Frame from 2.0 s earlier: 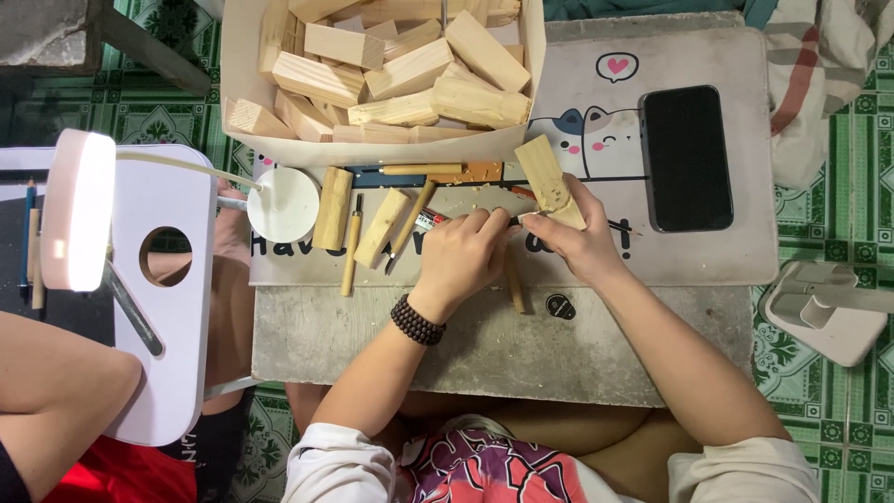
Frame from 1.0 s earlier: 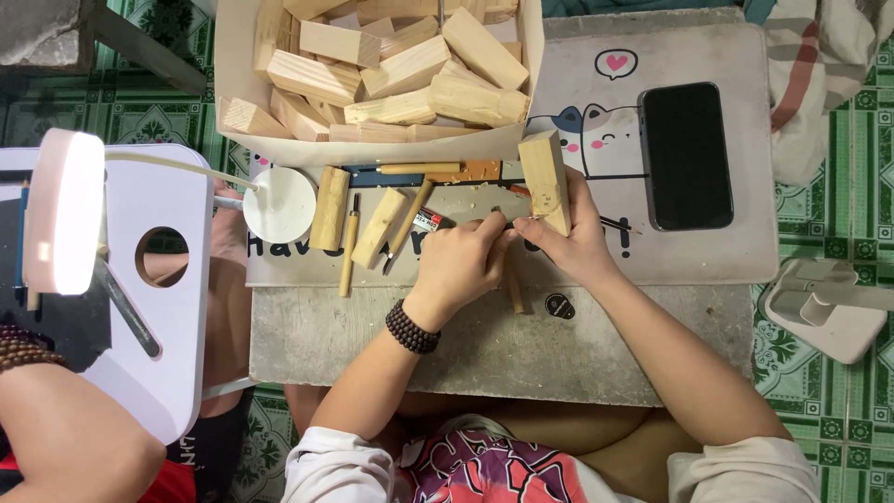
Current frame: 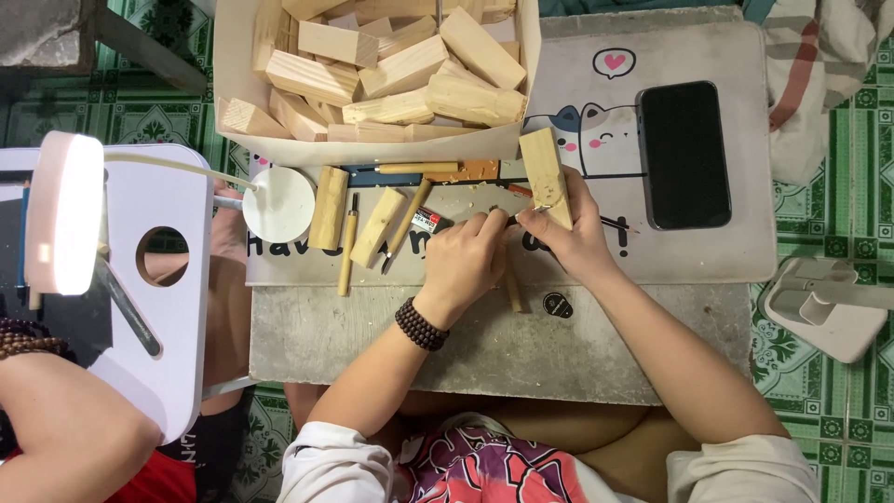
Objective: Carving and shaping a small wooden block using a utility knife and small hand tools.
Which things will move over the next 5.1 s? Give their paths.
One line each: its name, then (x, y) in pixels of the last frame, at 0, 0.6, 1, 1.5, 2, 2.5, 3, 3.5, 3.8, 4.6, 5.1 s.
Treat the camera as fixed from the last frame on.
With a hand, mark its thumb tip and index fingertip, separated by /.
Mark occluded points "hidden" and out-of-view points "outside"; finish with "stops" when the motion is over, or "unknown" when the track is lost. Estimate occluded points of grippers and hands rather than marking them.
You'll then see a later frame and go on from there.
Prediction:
wooden block with a carved face: (546, 177) (547, 177) (548, 178) (551, 180) (536, 220) (558, 206) (555, 205) (550, 206) (548, 208) (544, 206) (546, 215)
slim metal-tipped carving knife: (511, 219) (507, 217) (511, 219) (512, 221) (448, 187) (511, 228) (518, 214) (520, 219) (518, 219) (508, 219) (514, 215)
left hand: (505, 233)/(499, 227) (505, 230)/(492, 232) (505, 231)/(496, 229) (514, 230)/(504, 231) (487, 209)/(462, 170) (527, 227)/(525, 241) (515, 228)/(513, 215) (514, 232)/(512, 217) (514, 231)/(509, 217) (503, 227)/(500, 223) (509, 223)/(505, 214)
right hand: (523, 208)/(537, 172) (517, 214)/(540, 168) (524, 208)/(540, 176) (526, 215)/(539, 182) (535, 254)/(527, 191) (568, 188)/(552, 185) (535, 227)/(537, 197) (529, 223)/(536, 215) (528, 224)/(533, 214) (522, 214)/(530, 210) (526, 206)/(525, 214)

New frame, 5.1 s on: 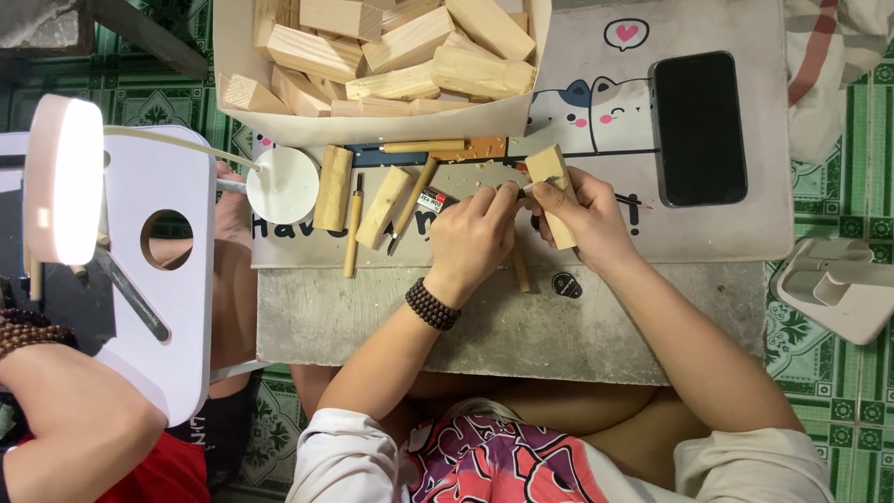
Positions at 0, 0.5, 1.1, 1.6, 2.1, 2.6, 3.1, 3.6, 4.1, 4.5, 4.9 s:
slim metal-tipped carving knife: (522, 193) (517, 199) (515, 199) (521, 196) (502, 186) (512, 199) (511, 201) (505, 208) (514, 199) (522, 190) (517, 182)
left hand: (517, 201)/(513, 192) (511, 206)/(508, 198) (510, 209)/(505, 198) (515, 208)/(512, 194) (500, 196)/(495, 189) (505, 208)/(500, 200) (504, 210)/(498, 206) (493, 217)/(497, 205) (509, 212)/(505, 202) (515, 203)/(511, 193) (512, 195)/(502, 190)
right hand: (535, 184)/(534, 192) (525, 196)/(532, 195) (525, 198)/(533, 195) (529, 191)/(535, 195) (528, 193)/(534, 192) (521, 199)/(531, 192) (519, 203)/(529, 196) (508, 202)/(522, 196) (525, 196)/(534, 196) (529, 186)/(536, 190) (533, 180)/(531, 182)

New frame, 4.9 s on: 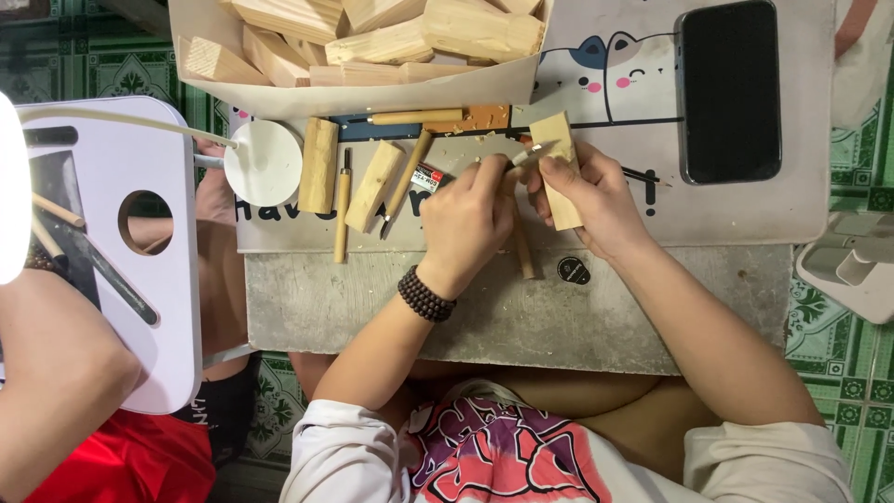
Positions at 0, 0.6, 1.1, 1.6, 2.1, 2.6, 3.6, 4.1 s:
slim metal-tipped carving knife: (520, 159) (522, 172) (521, 172) (526, 167) (519, 168) (521, 173) (526, 178) (534, 180)
left hand: (514, 174)/(504, 169) (520, 184)/(509, 179) (512, 185)/(507, 175) (516, 178)/(511, 167) (515, 180)/(500, 180) (516, 185)/(506, 179) (521, 192)/(514, 182) (524, 190)/(522, 177)
right hand: (538, 159)/(536, 160) (530, 169)/(538, 163) (529, 172)/(538, 160) (536, 165)/(538, 157) (532, 170)/(540, 155) (536, 168)/(545, 155) (549, 174)/(561, 160) (556, 175)/(561, 163)

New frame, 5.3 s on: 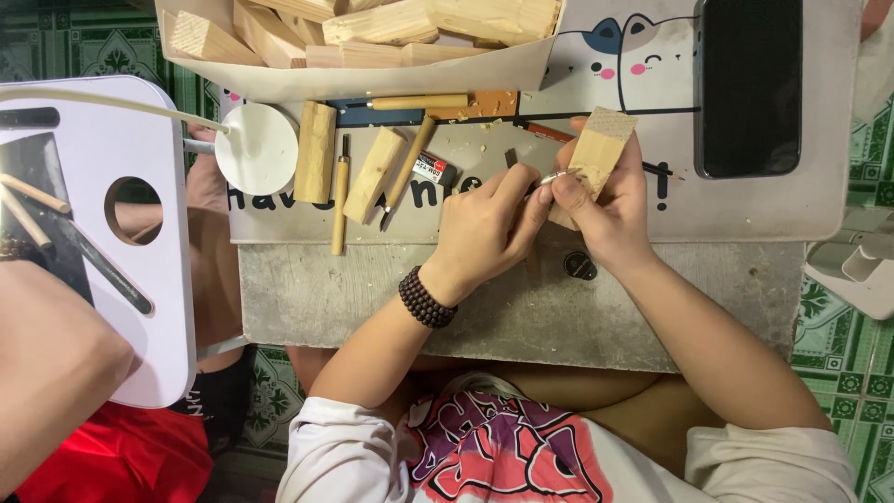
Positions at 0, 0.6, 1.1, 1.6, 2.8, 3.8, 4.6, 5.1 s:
left hand: (546, 194)/(536, 190) (540, 190)/(533, 195) (538, 192)/(531, 200) (542, 190)/(539, 200) (538, 190)/(530, 200) (514, 204)/(525, 203) (531, 191)/(525, 194) (520, 198)/(515, 193)
right hand: (555, 176)/(575, 126) (555, 173)/(576, 125) (563, 173)/(583, 136) (556, 181)/(576, 126) (555, 183)/(579, 128) (541, 187)/(560, 140) (539, 187)/(562, 133) (532, 194)/(565, 147)

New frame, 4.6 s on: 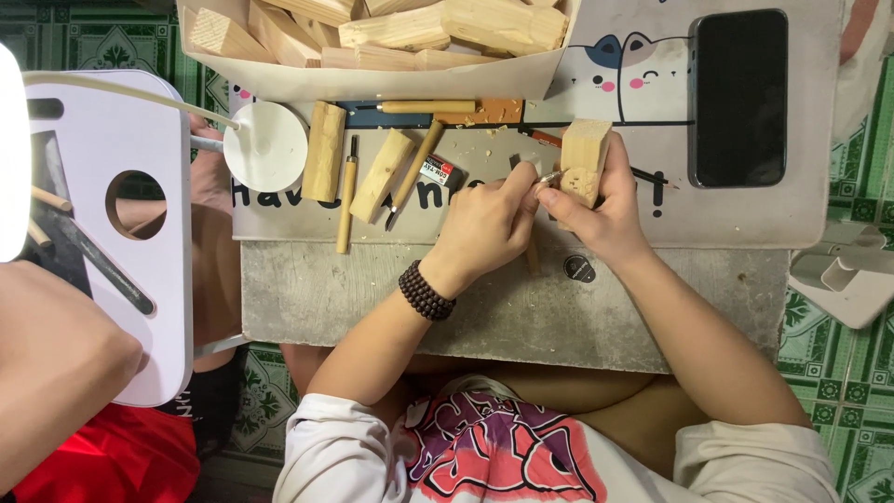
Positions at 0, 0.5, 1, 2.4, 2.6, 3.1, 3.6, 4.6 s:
wooden block with a carved face: (583, 168) (584, 166) (571, 169) (538, 177) (538, 179) (569, 170) (577, 155) (562, 150)
slim metal-tipped carving knife: (542, 180) (534, 185) (537, 182) (513, 195) (511, 196) (497, 184) (508, 160) (535, 193)
left hand: (536, 194)/(530, 197) (526, 200)/(521, 196) (528, 197)/(519, 197) (500, 214)/(503, 204) (500, 212)/(500, 204) (505, 195)/(498, 188) (506, 177)/(535, 130) (530, 205)/(519, 198)
right hand: (543, 190)/(566, 140) (536, 198)/(569, 153) (534, 201)/(565, 151) (511, 220)/(538, 173) (507, 222)/(530, 169) (589, 160)/(552, 125) (636, 163)/(599, 128) (544, 222)/(552, 140)

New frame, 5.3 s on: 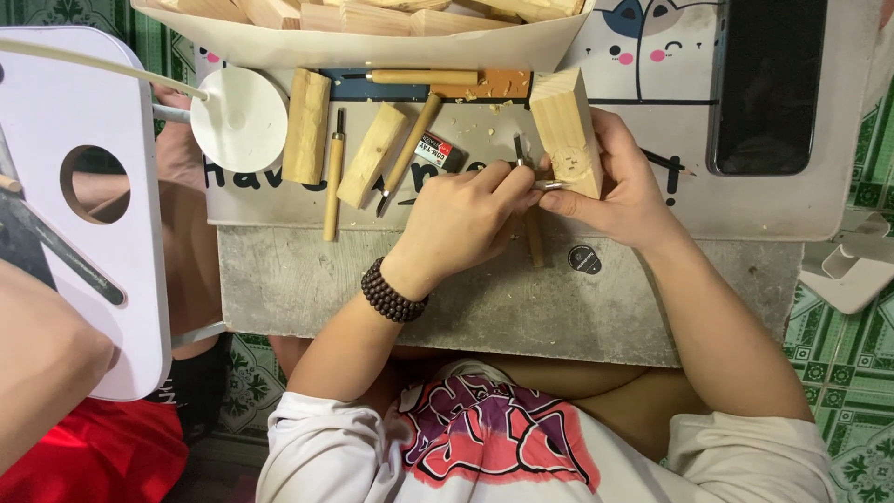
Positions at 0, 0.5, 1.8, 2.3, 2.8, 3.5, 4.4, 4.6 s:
wooden block with a carved face: (567, 134) (571, 136) (576, 127) (582, 120) (581, 120) (576, 122) (576, 127) (575, 129)
left hand: (529, 200)/(520, 191) (522, 198)/(521, 189) (519, 188)/(523, 174) (522, 183)/(521, 169) (520, 181)/(520, 179) (496, 193)/(519, 174) (529, 185)/(521, 178) (531, 190)/(526, 182)
right hand: (542, 201)/(565, 117) (541, 197)/(565, 123) (542, 181)/(575, 124) (545, 174)/(575, 116) (550, 180)/(572, 112) (540, 176)/(570, 120) (550, 190)/(552, 122) (547, 193)/(552, 125)

